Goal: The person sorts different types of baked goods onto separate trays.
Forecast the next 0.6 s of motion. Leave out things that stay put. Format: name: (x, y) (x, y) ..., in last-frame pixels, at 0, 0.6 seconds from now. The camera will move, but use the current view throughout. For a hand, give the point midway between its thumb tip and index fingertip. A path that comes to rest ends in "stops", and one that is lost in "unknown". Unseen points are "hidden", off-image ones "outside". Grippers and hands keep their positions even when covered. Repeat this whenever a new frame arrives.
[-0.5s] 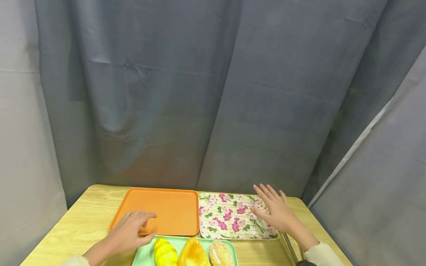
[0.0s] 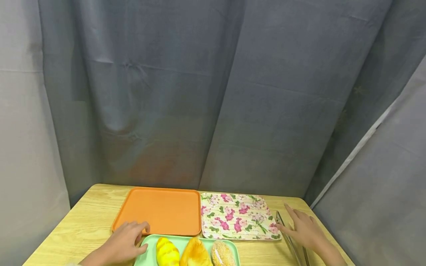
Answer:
right hand: (284, 211) (296, 229)

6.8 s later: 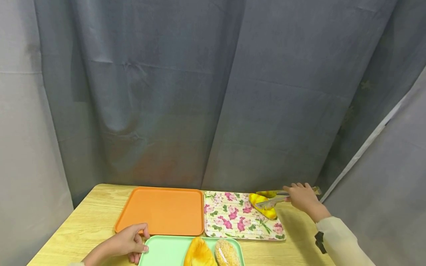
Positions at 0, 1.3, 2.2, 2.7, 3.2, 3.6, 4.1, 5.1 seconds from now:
metal tongs: (282, 197) (259, 198) (253, 238) (250, 244) (254, 230) (265, 204) (269, 203) (272, 205)
oval sesame bread roll: (227, 253) (227, 253) (227, 253) (228, 254) (226, 243) (239, 204) (247, 201) (248, 203)
right hand: (288, 193) (269, 199) (268, 238) (268, 242) (275, 230) (277, 206) (280, 203) (280, 207)

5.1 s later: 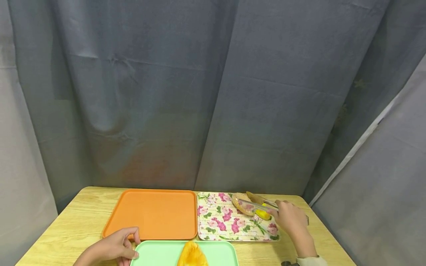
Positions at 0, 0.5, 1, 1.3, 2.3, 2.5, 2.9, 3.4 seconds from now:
metal tongs: (266, 205) (267, 204) (249, 203) (239, 219) (223, 244) (223, 243) (231, 229) (245, 203)
triangular golden pastry: (192, 256) (192, 256) (192, 256) (192, 256) (194, 257) (194, 257) (199, 247) (215, 209)
right hand: (275, 207) (277, 206) (259, 205) (252, 223) (237, 243) (236, 242) (243, 228) (258, 206)

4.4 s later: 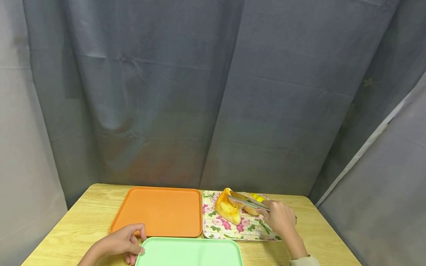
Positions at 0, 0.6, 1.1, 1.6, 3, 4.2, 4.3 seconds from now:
metal tongs: (254, 202) (256, 202) (243, 200) (226, 242) (229, 259) (242, 209) (242, 209)
right hand: (263, 205) (264, 204) (253, 201) (243, 237) (246, 256) (259, 209) (257, 209)

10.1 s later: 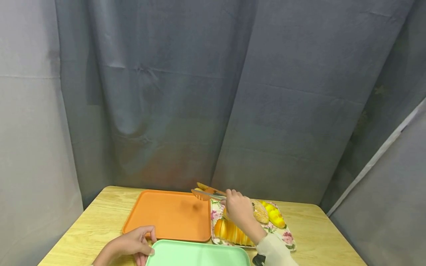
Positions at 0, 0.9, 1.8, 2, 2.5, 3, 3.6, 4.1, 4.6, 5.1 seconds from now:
metal tongs: (216, 194) (215, 201) (209, 204) (205, 217) (190, 252) (192, 264) (184, 263) (185, 263) (188, 260) (197, 237)
small flower-shaped cookie: (199, 191) (201, 204) stops
right hand: (232, 198) (229, 203) (223, 206) (219, 217) (206, 247) (201, 263) (200, 261) (202, 262) (205, 256) (216, 235)

